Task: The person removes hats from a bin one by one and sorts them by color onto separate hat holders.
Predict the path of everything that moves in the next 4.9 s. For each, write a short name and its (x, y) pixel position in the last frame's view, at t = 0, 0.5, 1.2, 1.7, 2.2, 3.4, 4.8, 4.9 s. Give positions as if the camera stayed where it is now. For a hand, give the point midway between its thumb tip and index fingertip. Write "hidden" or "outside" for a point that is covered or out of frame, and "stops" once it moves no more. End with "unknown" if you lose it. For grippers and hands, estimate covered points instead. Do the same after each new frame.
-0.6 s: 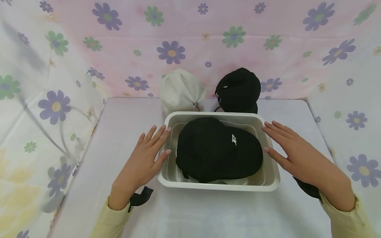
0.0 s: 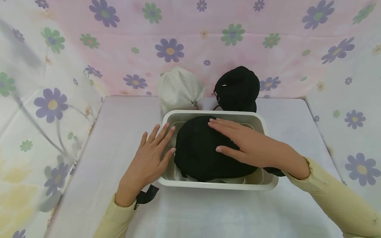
black cap with small white logo: (211, 151) (211, 151) (211, 153) (210, 150) (213, 146) (231, 119) (248, 78) (245, 80)
right hand: (210, 138) (191, 135) (189, 138) (192, 138) (204, 131) (249, 87) (259, 55) (256, 58)

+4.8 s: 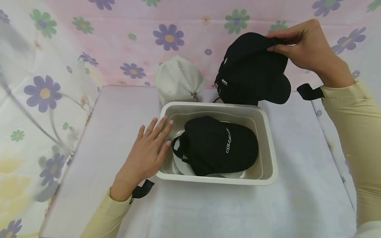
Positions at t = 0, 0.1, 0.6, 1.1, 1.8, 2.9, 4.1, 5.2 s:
black cap with small white logo: (252, 69) (249, 71) (242, 75) (240, 78) (240, 79) (241, 80) (242, 79) (241, 76)
right hand: (265, 45) (262, 48) (250, 53) (244, 59) (247, 57) (277, 95) (265, 99) (267, 95)

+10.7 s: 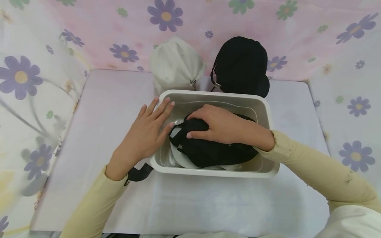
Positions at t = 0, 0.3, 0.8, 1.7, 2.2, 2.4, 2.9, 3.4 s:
black cap with COLORADO lettering: (214, 143) (215, 142) (215, 141) (219, 134) (219, 131) (226, 126) (253, 102) hidden
right hand: (184, 128) (186, 132) (191, 130) (217, 120) (226, 118) (237, 111) (278, 80) unknown

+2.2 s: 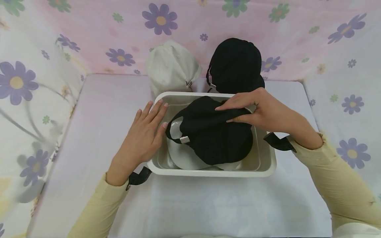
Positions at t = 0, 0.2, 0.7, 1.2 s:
black cap with COLORADO lettering: (213, 131) (220, 125) (246, 101) hidden
right hand: (221, 118) (232, 111) (270, 79) unknown

